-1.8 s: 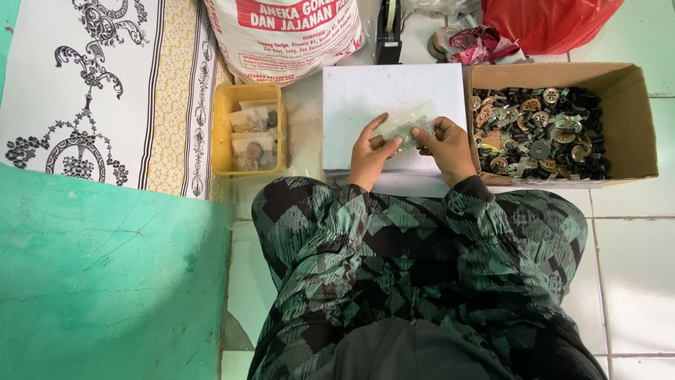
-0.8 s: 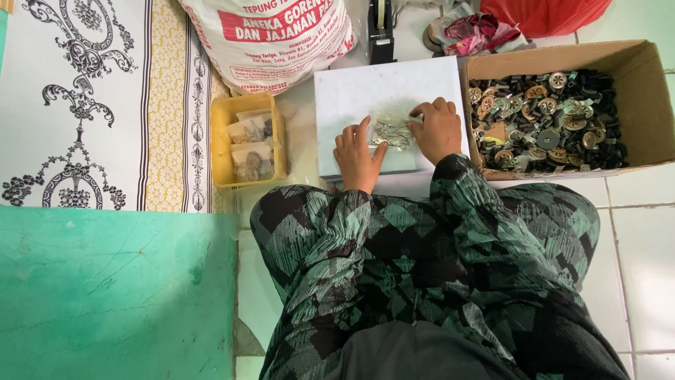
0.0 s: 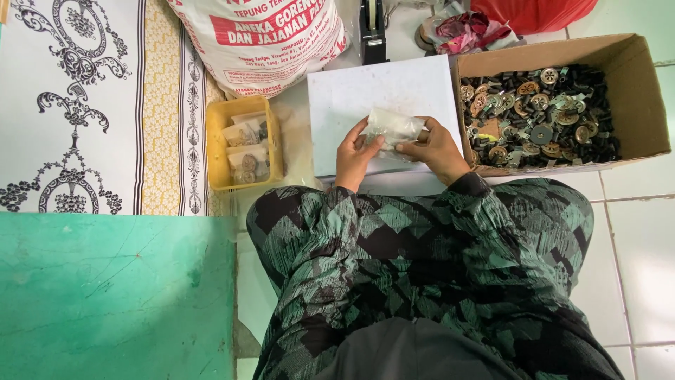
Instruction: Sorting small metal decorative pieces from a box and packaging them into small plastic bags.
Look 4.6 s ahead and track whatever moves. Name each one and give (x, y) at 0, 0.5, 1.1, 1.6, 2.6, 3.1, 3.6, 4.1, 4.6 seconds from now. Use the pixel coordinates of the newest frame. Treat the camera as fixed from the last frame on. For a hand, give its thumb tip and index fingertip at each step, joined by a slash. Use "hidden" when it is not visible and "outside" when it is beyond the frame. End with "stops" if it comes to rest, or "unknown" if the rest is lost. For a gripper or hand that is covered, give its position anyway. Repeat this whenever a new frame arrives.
small clear plastic bag of metal pieces: (393, 129) (390, 135) (357, 132) (264, 141) (240, 153) stops
left hand: (381, 137)/(367, 118) (389, 141)/(377, 128) (349, 135)/(346, 136) (198, 185)/(201, 185) (294, 148)/(282, 134) (396, 128)/(397, 128) (502, 111)/(511, 93) (467, 128)/(467, 129) (504, 99)/(510, 99)
right hand: (398, 149)/(409, 124) (393, 148)/(401, 134) (357, 143)/(362, 128) (260, 148)/(265, 132) (384, 147)/(381, 136) (455, 120)/(458, 126) (559, 104)/(557, 95) (512, 122)/(503, 115) (517, 119)/(519, 113)

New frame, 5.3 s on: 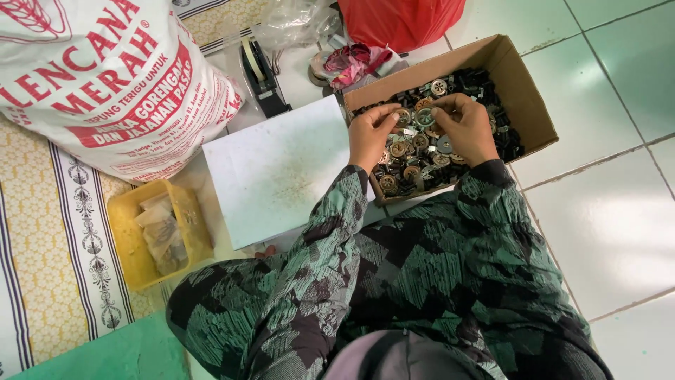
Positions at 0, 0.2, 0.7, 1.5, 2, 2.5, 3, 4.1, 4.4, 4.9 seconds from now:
round perforated metal disc: (401, 115) (399, 116) (396, 117) (256, 179) (276, 165) (279, 162) (269, 159) stops
round perforated metal disc: (425, 116) (428, 109) (429, 111) (304, 184) (290, 173) (281, 174) (271, 170) stops
left hand: (397, 116)/(399, 108) (394, 115)/(397, 108) (404, 117)/(397, 96) (248, 187)/(246, 183) (260, 178)/(255, 161) (274, 180)/(264, 166) (270, 171)/(257, 153) (400, 140)/(400, 133) (395, 128)/(402, 112) (400, 128)/(405, 115)
right hand: (438, 112)/(435, 107) (444, 109)/(441, 105) (445, 110)/(444, 105) (307, 188)/(304, 182) (290, 173)/(290, 168) (282, 175)/(280, 166) (304, 161)/(302, 150) (421, 132)/(419, 125) (429, 130)/(430, 116) (413, 157)/(414, 152)

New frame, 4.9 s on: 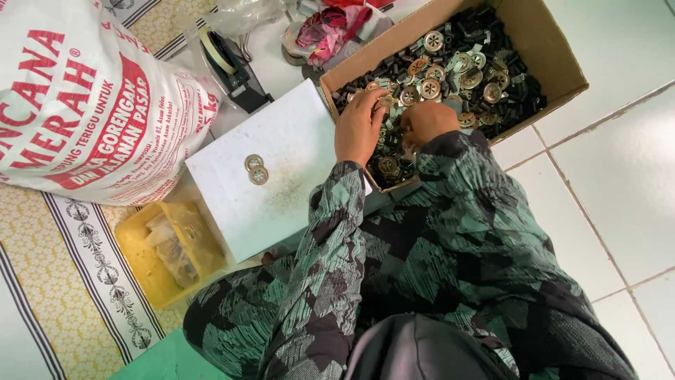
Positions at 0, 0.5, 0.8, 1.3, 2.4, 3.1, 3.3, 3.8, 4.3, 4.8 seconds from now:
round perforated metal disc: (384, 102) (378, 98) (376, 97) (379, 98) (252, 191) (253, 186) (250, 187) (250, 187) (249, 187) (244, 193)
round perforated metal disc: hidden (402, 97) (397, 101) (392, 101) (262, 197) (254, 200) (252, 202) (252, 199) (253, 198) (249, 204)
left hand: (382, 106)/(385, 90) (375, 106)/(379, 87) (372, 106)/(376, 87) (377, 102)/(378, 79) (244, 204)/(233, 193) (246, 194)/(237, 193) (239, 194)/(234, 192) (241, 195)/(243, 185) (242, 196)/(239, 187) (220, 196)/(213, 182)
right hand: (407, 131)/(407, 124) (414, 99)/(411, 84) (408, 99)/(406, 92) (394, 102)/(391, 94) (262, 195)/(268, 191) (262, 203)/(263, 196) (258, 207)/(257, 193) (255, 211)/(249, 193) (256, 210)/(251, 193) (303, 169)/(295, 147)

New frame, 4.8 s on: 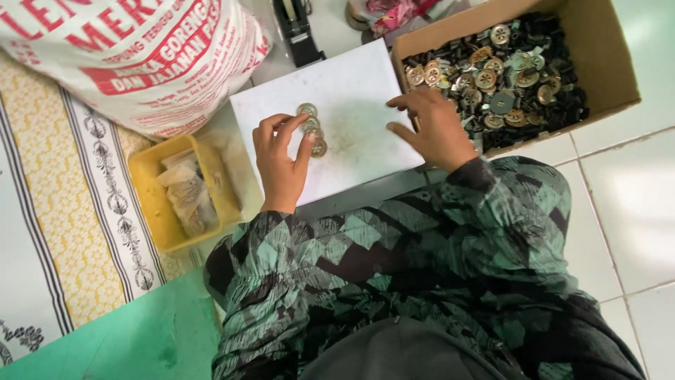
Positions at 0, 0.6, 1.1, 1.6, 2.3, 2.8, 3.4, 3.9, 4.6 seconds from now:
round perforated metal disc: hidden hidden hidden hidden (439, 85) (436, 78) (339, 169) (316, 168) (315, 169)
round perforated metal disc: hidden hidden hidden hidden (478, 88) (456, 82) (346, 168) (321, 173) (322, 181)
left hand: (312, 133)/(310, 115) (474, 99)/(495, 52) (455, 102)/(461, 99) (465, 91)/(460, 91) (448, 75)/(458, 54) (447, 72)/(459, 46) (307, 179)/(296, 155) (300, 183)/(296, 174) (301, 182)/(296, 171)
right hand: (393, 127)/(392, 103) (519, 80)/(545, 38) (495, 122)/(489, 110) (503, 102)/(501, 99) (503, 83)/(500, 80) (479, 73)/(476, 65) (346, 171)/(345, 162) (319, 175)/(315, 166) (318, 177)/(314, 171)

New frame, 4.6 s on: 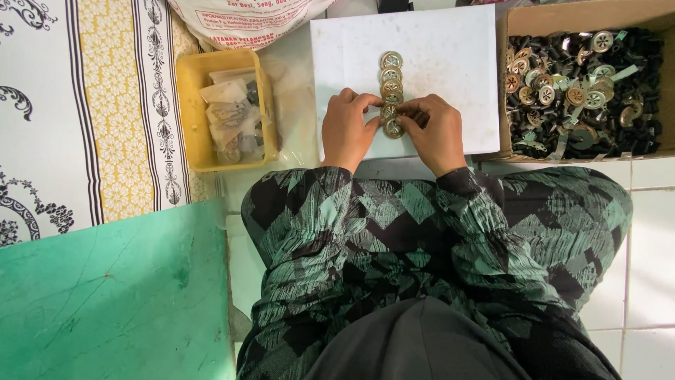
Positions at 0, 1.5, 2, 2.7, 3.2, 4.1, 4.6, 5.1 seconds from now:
round perforated metal disc: (390, 112) hidden (376, 119) stops
round perforated metal disc: (393, 127) hidden (375, 134) stops
round perforated metal disc: hidden hidden hidden hidden (549, 80) (571, 76) (489, 101) (392, 72)
round perforated metal disc: hidden hidden hidden hidden (578, 84) (579, 79) (500, 104) (403, 74)
left hand: (379, 120)/(378, 106) (479, 97)/(480, 73) (528, 98)/(551, 71) (542, 110)/(546, 105) (572, 75)/(580, 72) (599, 68)/(608, 62) (511, 90)/(516, 84) (379, 77)/(387, 54)
right hand: (403, 118)/(402, 110) (558, 85)/(565, 71) (565, 110)/(561, 76) (586, 96)/(588, 91) (607, 81)/(606, 74) (608, 76)/(609, 70) (531, 100)/(530, 90) (413, 68)/(412, 66)

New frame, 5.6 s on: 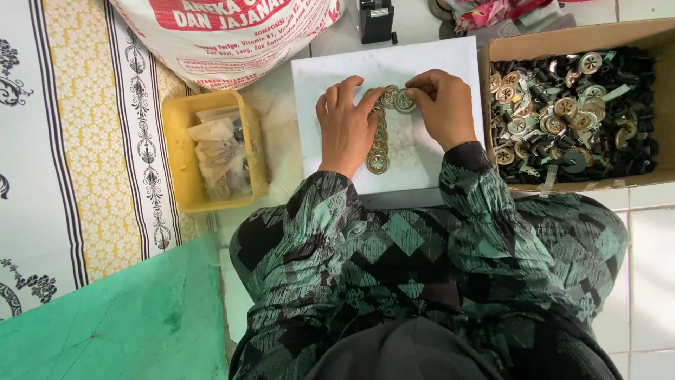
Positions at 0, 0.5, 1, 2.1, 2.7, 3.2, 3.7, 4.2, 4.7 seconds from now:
round perforated metal disc: (389, 96) (390, 93) (394, 84) stops
left hand: (375, 114)/(381, 91) (377, 113)/(382, 93) (388, 104)/(392, 77) (538, 165)/(556, 123) (549, 114)/(567, 95) (526, 96)/(586, 57) (519, 92)/(570, 57) (520, 94)/(570, 57) (513, 90)/(564, 54)
right hand: (414, 95)/(410, 88) (399, 104)/(402, 98) (432, 91)/(434, 86) (578, 121)/(578, 109) (587, 143)/(609, 125) (500, 149)/(504, 98) (528, 133)/(547, 93) (489, 132)/(493, 92) (586, 117)/(596, 84)

